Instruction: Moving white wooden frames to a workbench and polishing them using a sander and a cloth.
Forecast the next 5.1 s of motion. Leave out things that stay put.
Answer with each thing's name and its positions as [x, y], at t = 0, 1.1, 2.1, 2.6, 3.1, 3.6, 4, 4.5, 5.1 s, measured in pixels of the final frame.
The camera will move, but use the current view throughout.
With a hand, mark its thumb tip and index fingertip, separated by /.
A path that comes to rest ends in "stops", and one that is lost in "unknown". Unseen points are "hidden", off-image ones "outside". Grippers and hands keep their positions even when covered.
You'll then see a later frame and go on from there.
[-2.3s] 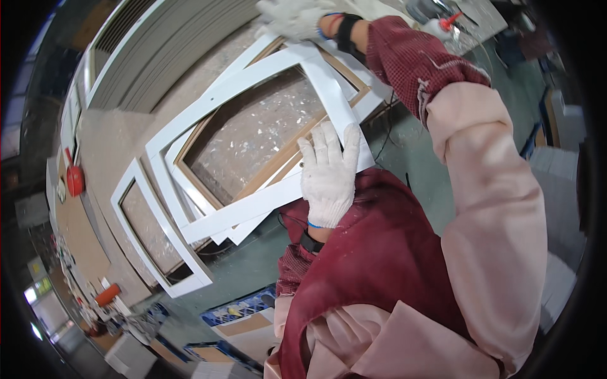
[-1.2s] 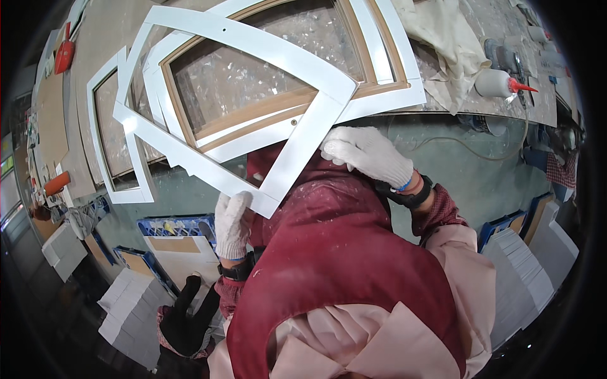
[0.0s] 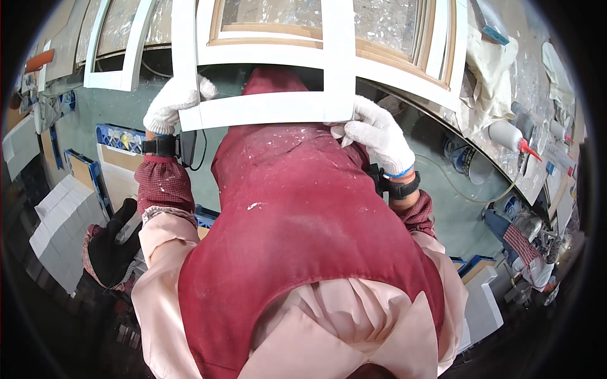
white wooden frame: [264, 24] [132, 24] [126, 13] [132, 10] [133, 6] [117, 27] [120, 32] [121, 33] [124, 27]
left hand: [196, 96]/[209, 89] [155, 105]/[162, 83] [116, 68]/[122, 79] [128, 56]/[128, 66] [128, 52]/[130, 58] [137, 70]/[145, 75] [135, 74]/[146, 71] [139, 74]/[146, 71] [124, 75]/[128, 77]
right hand: [346, 126]/[332, 107] [229, 116]/[223, 99] [343, 106]/[334, 94] [335, 107]/[326, 98] [342, 110]/[334, 98] [340, 111]/[333, 100] [340, 112]/[334, 102] [336, 111]/[331, 100] [341, 113]/[335, 102]

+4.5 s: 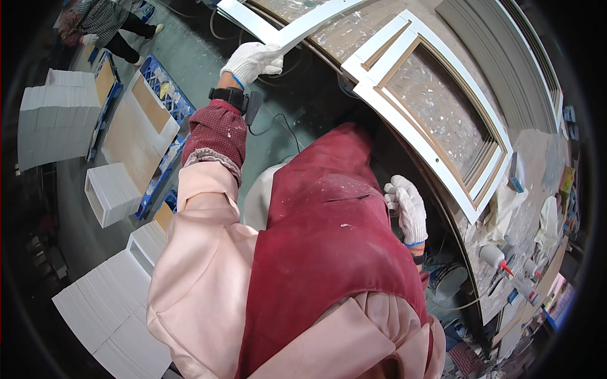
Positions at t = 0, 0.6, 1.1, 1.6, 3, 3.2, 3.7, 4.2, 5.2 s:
white wooden frame: [294, 4] [295, 2] outside outside outside outside outside outside outside
white wooden frame: [438, 112] [438, 112] [438, 112] [438, 112] [438, 112] [438, 112] [438, 112] [440, 112] [424, 128]
left hand: [277, 48]/[278, 51] [262, 35]/[255, 39] [267, 50]/[280, 29] [269, 52]/[281, 31] [302, 45]/[287, 26] [303, 42]/[286, 24] [252, 2]/[258, 2] [366, 101]/[359, 84] [325, 96]/[325, 92]
right hand: [400, 189]/[395, 179] [401, 192]/[397, 182] [402, 193]/[397, 184] [403, 192]/[399, 183] [404, 190]/[399, 181] [404, 190]/[398, 181] [451, 213]/[454, 198] [461, 203]/[476, 196] [412, 204]/[422, 192]

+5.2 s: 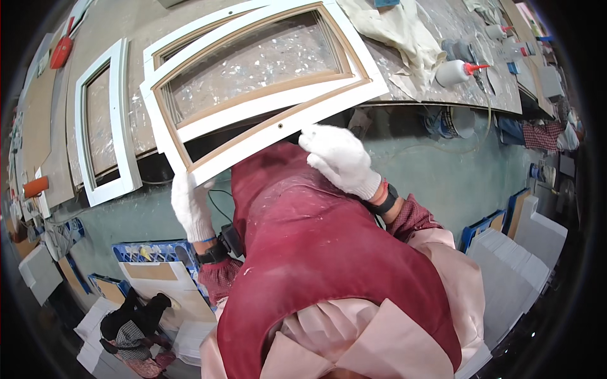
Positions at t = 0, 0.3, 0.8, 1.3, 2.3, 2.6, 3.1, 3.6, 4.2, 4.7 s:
white wooden frame: [102, 121] [102, 121] [102, 121] [102, 121] [108, 123] [106, 125] [138, 123] [192, 124] [252, 157] [266, 153]
white wooden frame: [261, 85] [258, 78] [258, 7] [228, 33] [277, 50] [255, 59] stops
left hand: [183, 173]/[185, 164] [173, 172]/[184, 162] [190, 181]/[204, 158] [208, 180]/[215, 144] [124, 187]/[118, 170] [134, 178]/[124, 166] [206, 116]/[171, 127] [135, 138]/[103, 113] [151, 217]/[155, 213] [157, 216]/[160, 215]
right hand: [310, 158]/[304, 140] [299, 129]/[283, 104] [334, 51]/[332, 32] [312, 51]/[297, 43] [333, 35]/[346, 33] [294, 64]/[291, 48] [194, 196]/[191, 175] [294, 159]/[261, 145] [373, 173]/[340, 159] [356, 56]/[340, 37]

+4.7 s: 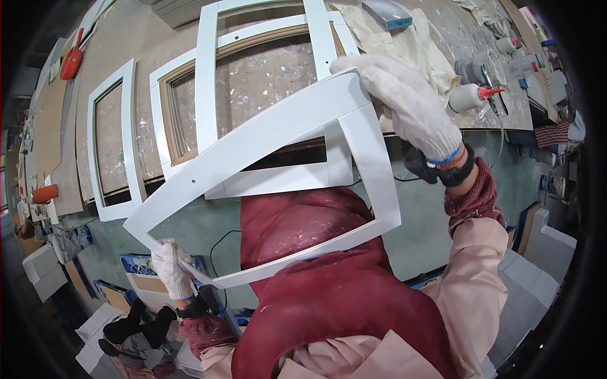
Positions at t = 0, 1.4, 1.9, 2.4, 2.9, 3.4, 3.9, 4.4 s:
white wooden frame: [275, 189] [267, 189] [266, 149] [267, 137] [259, 136] [234, 150] [210, 167] [196, 175]
left hand: [167, 243]/[170, 242] [169, 239]/[173, 241] [192, 205]/[198, 212] [190, 177]/[195, 177] [199, 177]/[199, 173] [201, 193]/[201, 191] [201, 189]/[202, 188] [197, 187]/[201, 187]
right hand: [369, 96]/[352, 73] [343, 58]/[329, 66] [358, 5]/outside [330, 9]/outside [319, 7]/[333, 5] [324, 13]/[335, 3] [324, 15]/[338, 6] [331, 18]/[347, 8]

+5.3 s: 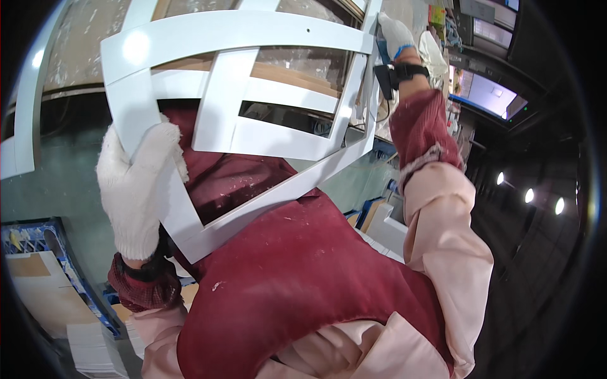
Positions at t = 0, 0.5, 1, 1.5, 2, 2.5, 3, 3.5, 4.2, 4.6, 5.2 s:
white wooden frame: [256, 118] [253, 121] [251, 127] [248, 120] [244, 126] [242, 122] [241, 119] [244, 113] [245, 107] [235, 109] [243, 108]
blue sanding block: [383, 49] [378, 53] [375, 57] [363, 40] [355, 67] [347, 58] [338, 49] [326, 38] hidden hidden hidden
left hand: [164, 126]/[155, 122] [152, 125]/[149, 121] [154, 123]/[151, 121] [153, 125]/[148, 122] [137, 131]/[134, 127] [137, 129]/[135, 124] [131, 129]/[132, 124] [126, 132]/[130, 127] [118, 131]/[120, 127] [116, 134]/[117, 133] [118, 128]/[121, 126]
right hand: [372, 25]/[376, 20] [368, 19]/[374, 21] [369, 30]/[375, 26] [356, 36]/[371, 34] [353, 39]/[369, 34] [351, 37]/[364, 38] [350, 31]/[362, 34] [329, 34]/[345, 29] [347, 16]/[350, 17] [344, 17]/[353, 18] [348, 17]/[357, 17]

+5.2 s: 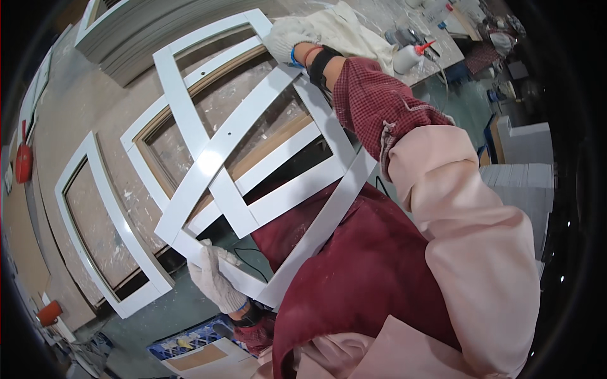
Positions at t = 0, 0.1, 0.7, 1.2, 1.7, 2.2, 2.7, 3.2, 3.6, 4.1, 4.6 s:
left hand: [202, 248]/[205, 245] [203, 245]/[207, 241] [202, 250]/[206, 246] [202, 250]/[205, 247] [202, 250]/[206, 246] [202, 251]/[205, 246] [200, 247]/[205, 246] [212, 258]/[213, 253] [210, 256]/[212, 254] [211, 255]/[214, 255] [212, 253]/[217, 256]
right hand: [267, 53]/[274, 42] [266, 59]/[275, 46] [267, 84]/[272, 66] [267, 77]/[277, 56] [267, 83]/[270, 64] [257, 73]/[264, 55] [302, 30]/[303, 26] [305, 90]/[296, 60] [281, 82]/[274, 58] [277, 78]/[278, 54] [268, 89]/[270, 61]

